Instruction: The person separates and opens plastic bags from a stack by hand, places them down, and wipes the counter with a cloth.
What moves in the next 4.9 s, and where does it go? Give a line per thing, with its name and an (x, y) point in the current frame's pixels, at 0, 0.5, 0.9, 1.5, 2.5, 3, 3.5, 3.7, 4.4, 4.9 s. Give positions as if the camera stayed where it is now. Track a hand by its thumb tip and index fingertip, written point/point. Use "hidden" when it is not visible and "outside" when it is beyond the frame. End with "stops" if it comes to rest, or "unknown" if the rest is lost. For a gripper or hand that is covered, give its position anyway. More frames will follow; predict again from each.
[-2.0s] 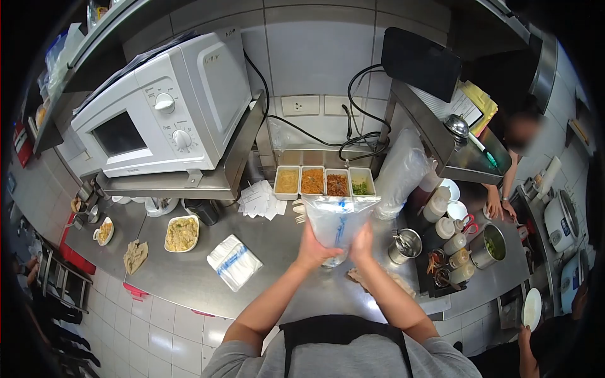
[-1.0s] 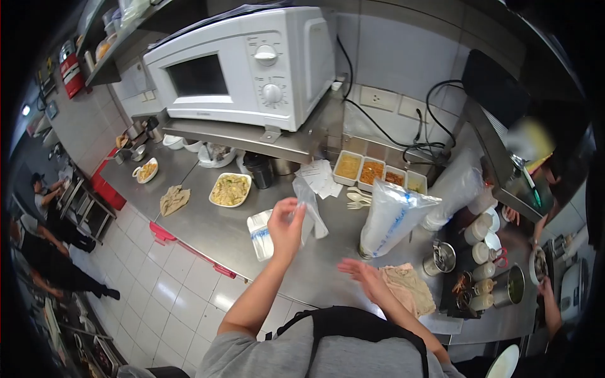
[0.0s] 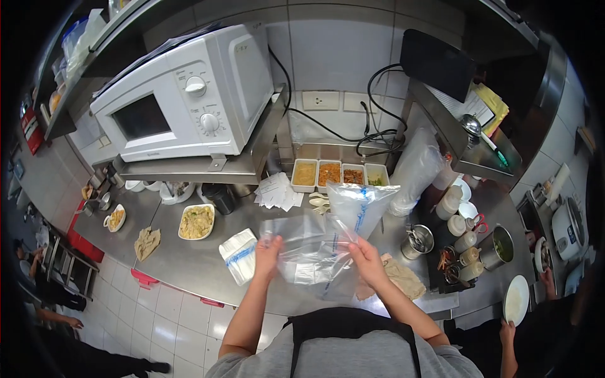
clear plastic bag with blue print: (321, 255) (342, 269) (378, 284) (386, 266) (356, 217) (358, 210) (358, 210) (358, 210) (358, 210) hidden
clear plastic bag with blue print: (281, 241) (277, 253) (277, 253) (277, 253) (277, 253) (267, 252) (307, 265) (318, 295) (388, 282) (354, 215)
left hand: (281, 240)/(280, 239) (297, 227)/(296, 219) (330, 234)/(333, 239) (329, 213)/(335, 216) (319, 245)/(314, 243) (259, 228)/(255, 228) (284, 249)/(280, 246) (294, 250)/(293, 244) (319, 233)/(329, 243) (329, 228)/(331, 230)
right hand: (348, 248)/(343, 236) (354, 254)/(344, 243) (360, 240)/(358, 233) (386, 216)/(385, 221) (365, 251)/(367, 249) (358, 275)/(358, 271) (312, 256)/(313, 229) (319, 256)/(324, 253) (364, 246)/(359, 252) (365, 218)/(364, 221)

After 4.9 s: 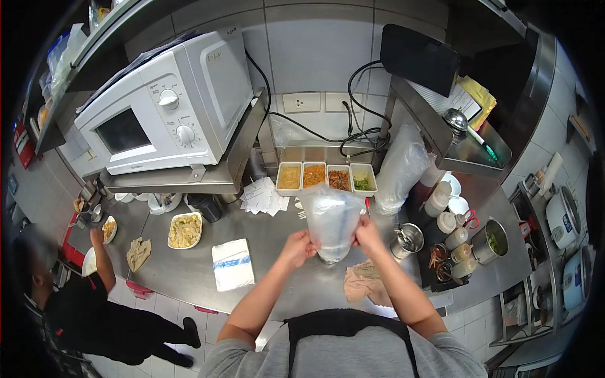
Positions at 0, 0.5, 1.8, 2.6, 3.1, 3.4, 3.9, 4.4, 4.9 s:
clear plastic bag with blue print: hidden hidden (228, 241) (263, 260) (290, 258) (299, 267) (321, 288) (334, 288) (329, 234)
clear plastic bag with blue print: hidden hidden hidden (241, 250) (241, 265) (236, 267) stops
left hand: (313, 232)/(316, 234) (314, 247)/(313, 245) (235, 247)/(230, 252) (246, 252)/(251, 251) (235, 233)/(210, 229) (283, 236)/(294, 227) (304, 257)/(307, 262) (319, 258)/(328, 267) (311, 203)/(315, 205)
right hand: (350, 220)/(349, 223) (348, 234)/(350, 230) (285, 272)/(276, 274) (289, 251)/(282, 249) (333, 254)/(316, 246) (333, 259)/(319, 247) (354, 247)/(345, 244) (356, 240)/(349, 251) (357, 201)/(357, 203)

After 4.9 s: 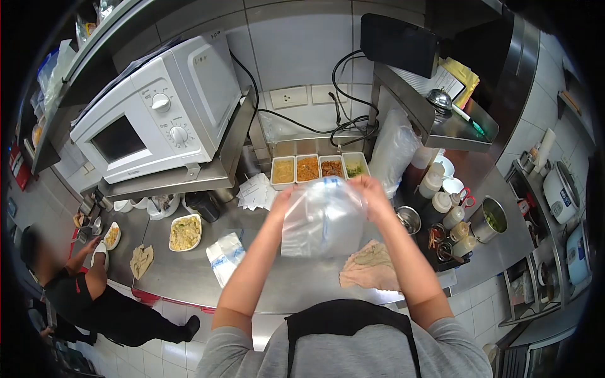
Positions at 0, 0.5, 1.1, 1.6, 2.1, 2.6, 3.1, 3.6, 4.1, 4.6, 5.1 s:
clear plastic bag with blue print: (232, 253) (232, 253) (232, 253) (233, 250) (245, 285) (242, 311) (313, 279) (351, 233) (330, 212) (330, 201) (330, 201)
left hand: (305, 192)/(308, 194) (306, 227)/(307, 229) (307, 222)/(313, 220) (248, 253)/(241, 248) (243, 274)/(260, 269) (247, 278)/(246, 268) (295, 266)/(307, 282) (301, 196)/(308, 197) (314, 235)/(312, 233) (245, 250)/(228, 245) (236, 232)/(233, 237)
right hand: (349, 186)/(350, 188) (345, 213)/(346, 213) (353, 212)/(341, 224) (367, 265)/(367, 254) (278, 255)/(274, 237) (273, 263)/(274, 266) (332, 234)/(328, 248) (347, 181)/(349, 188) (340, 216)/(341, 212) (362, 260)/(364, 251) (316, 277)/(311, 273)

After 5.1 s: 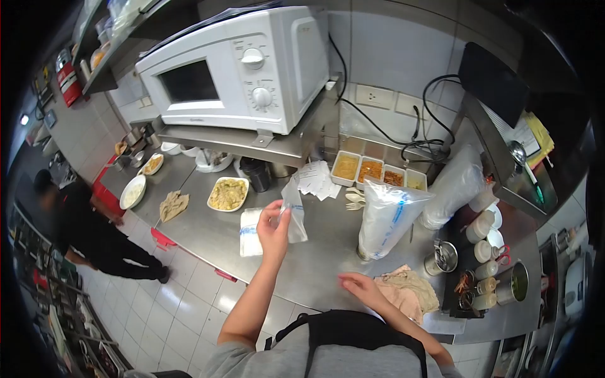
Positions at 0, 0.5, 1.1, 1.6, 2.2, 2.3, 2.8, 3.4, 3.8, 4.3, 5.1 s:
upright holder covered with nested plastic bags: (387, 219) (387, 219) (387, 219) (387, 219) (387, 219) (387, 219) (388, 224) (382, 206) stops
clear plastic bag with blue print: (293, 212) (327, 243) (361, 257) (381, 273) (387, 223) (388, 225) (393, 221) (383, 203) (386, 198) stops
clear plastic bag with blue print: hidden hidden hidden hidden hidden hidden hidden hidden hidden (277, 216) (353, 267)
beige wiping cloth: (407, 294) (407, 294) (407, 294) (407, 294) (407, 294) (407, 294) (407, 294) (407, 294) (401, 291) (403, 293) (440, 289)
left hand: (288, 213)/(283, 217) (299, 266)/(287, 239) (334, 239)/(333, 242) (360, 235)/(362, 242) (361, 231)/(363, 233) (360, 234)/(360, 235) (389, 226)/(368, 193) (378, 249)/(356, 226) (367, 284)/(368, 278) (284, 212)/(279, 213) (339, 242)/(354, 236)
right hand: (348, 282)/(344, 277) (337, 239)/(328, 223) (374, 243)/(370, 248) (403, 243)/(401, 248) (397, 228)/(396, 229) (397, 230)/(396, 231) (413, 213)/(407, 209) (392, 236)/(390, 230) (389, 288)/(393, 276) (383, 281)/(386, 272) (362, 262)/(355, 256)

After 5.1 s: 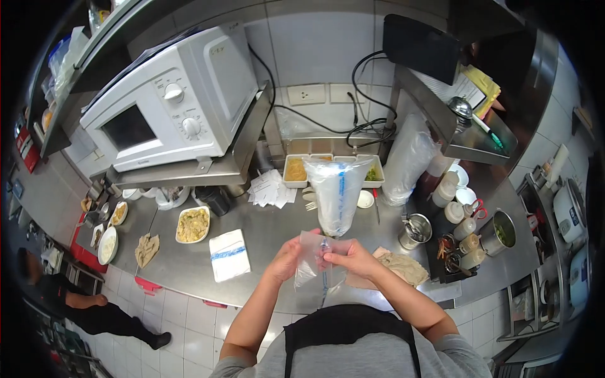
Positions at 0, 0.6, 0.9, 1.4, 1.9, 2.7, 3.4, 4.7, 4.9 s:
clear plastic bag with blue print: (317, 265) (350, 264) (345, 239) (335, 196) (338, 191) stops
beige wiping cloth: (393, 269) (393, 269) (393, 269) (393, 269) (393, 269) (379, 273) (370, 277) (380, 274) (380, 274)
left hand: (299, 244)/(314, 235) (330, 248)/(341, 260) (312, 187)/(316, 192) (316, 212)/(320, 214) (296, 202)/(301, 200) (269, 237)/(257, 227) (289, 254)/(282, 247) (312, 240)/(298, 217) (307, 227)/(308, 221)
right hand: (327, 257)/(319, 253) (354, 229)/(348, 240) (366, 188)/(366, 192) (352, 202)/(352, 203) (369, 187)/(359, 198) (364, 256)/(368, 243) (355, 273)/(357, 272) (329, 253)/(324, 225) (336, 241)/(342, 209)

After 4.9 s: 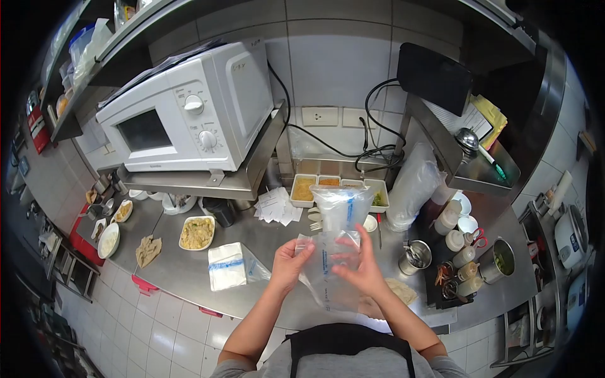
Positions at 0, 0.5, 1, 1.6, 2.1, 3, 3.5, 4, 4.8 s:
clear plastic bag with blue print: (329, 271) (338, 268) (327, 275) (346, 230) (348, 221) (348, 221) (348, 221) (348, 221) hidden
clear plastic bag with blue print: (253, 266) (253, 266) (253, 266) (253, 266) (253, 266) (327, 285) (351, 270) (349, 275) (332, 237)
left hand: (312, 247)/(313, 242) (314, 254)/(320, 255) (321, 226)/(323, 229) (325, 239)/(328, 242) (282, 256)/(273, 248) (307, 269)/(318, 265) (345, 269)/(345, 267) (328, 261)/(339, 264) (324, 211)/(325, 209)
right hand: (338, 262)/(347, 233) (353, 251)/(350, 255) (370, 241)/(371, 244) (362, 232)/(361, 234) (360, 268)/(363, 263) (349, 272)/(337, 257) (373, 261)/(368, 260) (368, 262)/(368, 271) (367, 204)/(369, 209)

